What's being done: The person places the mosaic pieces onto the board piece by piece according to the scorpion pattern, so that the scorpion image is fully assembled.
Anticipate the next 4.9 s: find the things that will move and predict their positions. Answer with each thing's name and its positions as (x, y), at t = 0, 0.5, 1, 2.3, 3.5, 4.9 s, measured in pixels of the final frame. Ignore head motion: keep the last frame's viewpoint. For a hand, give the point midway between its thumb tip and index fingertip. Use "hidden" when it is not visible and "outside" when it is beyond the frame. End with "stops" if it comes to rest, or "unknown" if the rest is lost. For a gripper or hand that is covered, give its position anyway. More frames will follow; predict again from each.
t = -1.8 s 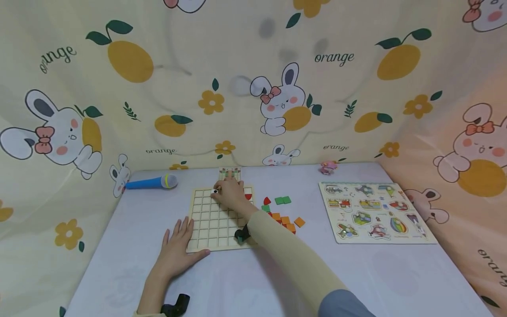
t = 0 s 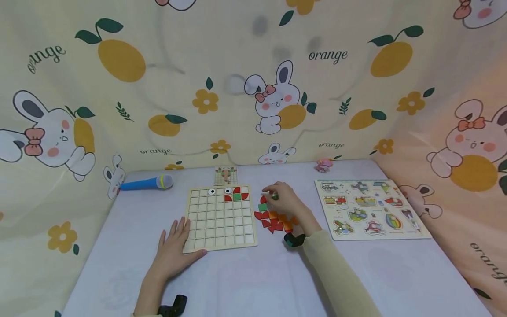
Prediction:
red quarter-circle tile: (263, 200) (264, 198) (264, 195) (217, 196) (211, 199) (211, 199)
right hand: (268, 196) (269, 199) (267, 196) (221, 196) (217, 198) (288, 195)

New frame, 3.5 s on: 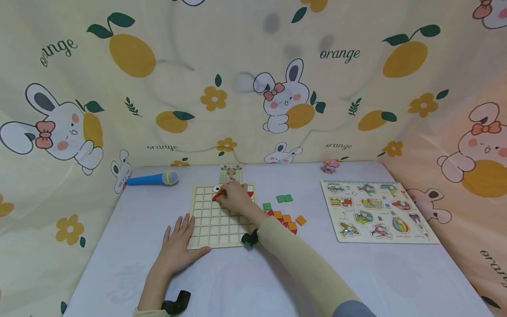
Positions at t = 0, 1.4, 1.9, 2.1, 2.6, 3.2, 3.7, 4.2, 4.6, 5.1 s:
red quarter-circle tile: (270, 214) (270, 214) (270, 214) (270, 214) (270, 214) (270, 214) (271, 209) (273, 204) (248, 195) (212, 190)
right hand: (222, 196) (294, 195) (286, 205) (282, 207) (279, 212) (275, 213) (277, 210) (277, 206) (251, 198) (217, 192)

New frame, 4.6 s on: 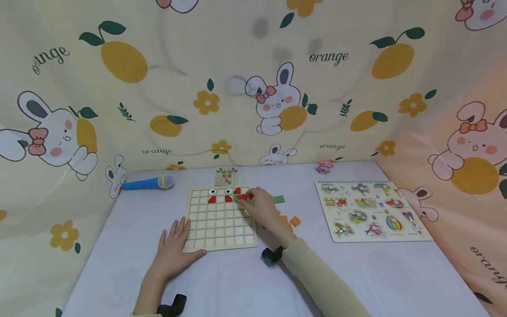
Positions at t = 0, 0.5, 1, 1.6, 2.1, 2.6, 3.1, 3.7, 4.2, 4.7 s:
red quarter-circle tile: (243, 197) (207, 193) (204, 193) stops
green square tile: (281, 199) (281, 199) (281, 199) (281, 199) (281, 199) (281, 199) (281, 199) (282, 198) (282, 193) (245, 189)
right hand: (246, 200) (213, 195) (209, 194) (208, 194) (218, 191) (279, 197) (288, 198) (289, 198) (288, 194) (252, 191)

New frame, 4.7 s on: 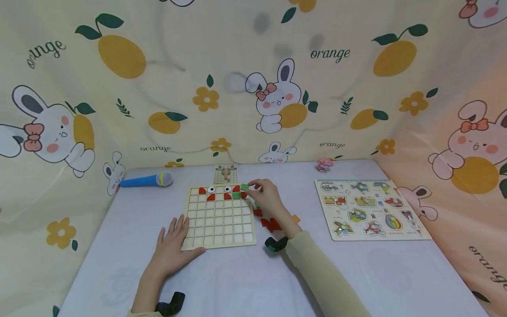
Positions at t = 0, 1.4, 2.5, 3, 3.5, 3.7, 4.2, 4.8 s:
green square tile: (245, 187) (201, 197) stops
red quarter-circle tile: (257, 212) (257, 212) (257, 212) (257, 212) (257, 212) (258, 212) (259, 210) (235, 203)
right hand: (251, 189) (209, 196) (252, 191) (272, 200) (263, 214) (263, 214) (264, 211) (240, 204)

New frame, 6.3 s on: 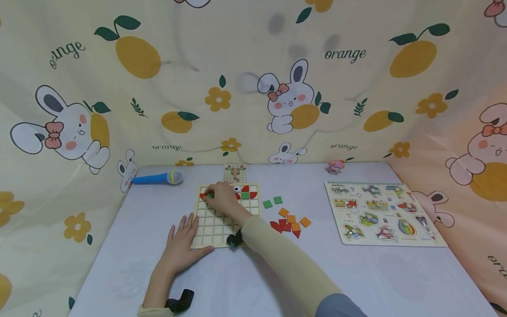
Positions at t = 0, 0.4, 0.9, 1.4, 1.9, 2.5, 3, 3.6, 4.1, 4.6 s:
green square tile: hidden hidden (278, 200) (278, 200) (278, 200) (278, 200) (276, 199) (229, 200) (222, 203) (220, 203)
right hand: (209, 196) (222, 190) (284, 196) (297, 204) (293, 210) (286, 200) (282, 198) (235, 200) (228, 203) (228, 201)

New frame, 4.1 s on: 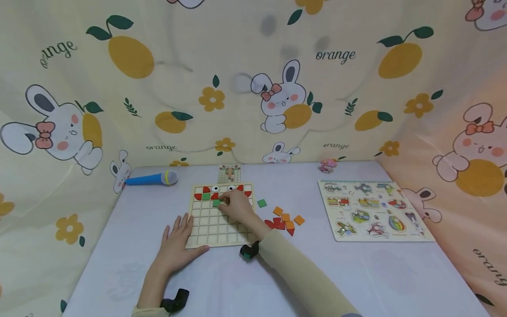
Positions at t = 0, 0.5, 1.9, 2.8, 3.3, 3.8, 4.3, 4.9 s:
orange square tile: (299, 220) (299, 220) (299, 220) (299, 220) (299, 220) (287, 218) (281, 216) (278, 214)
right hand: (223, 202) (222, 201) (291, 217) (290, 217) (302, 224) (288, 226) (281, 222) (279, 218)

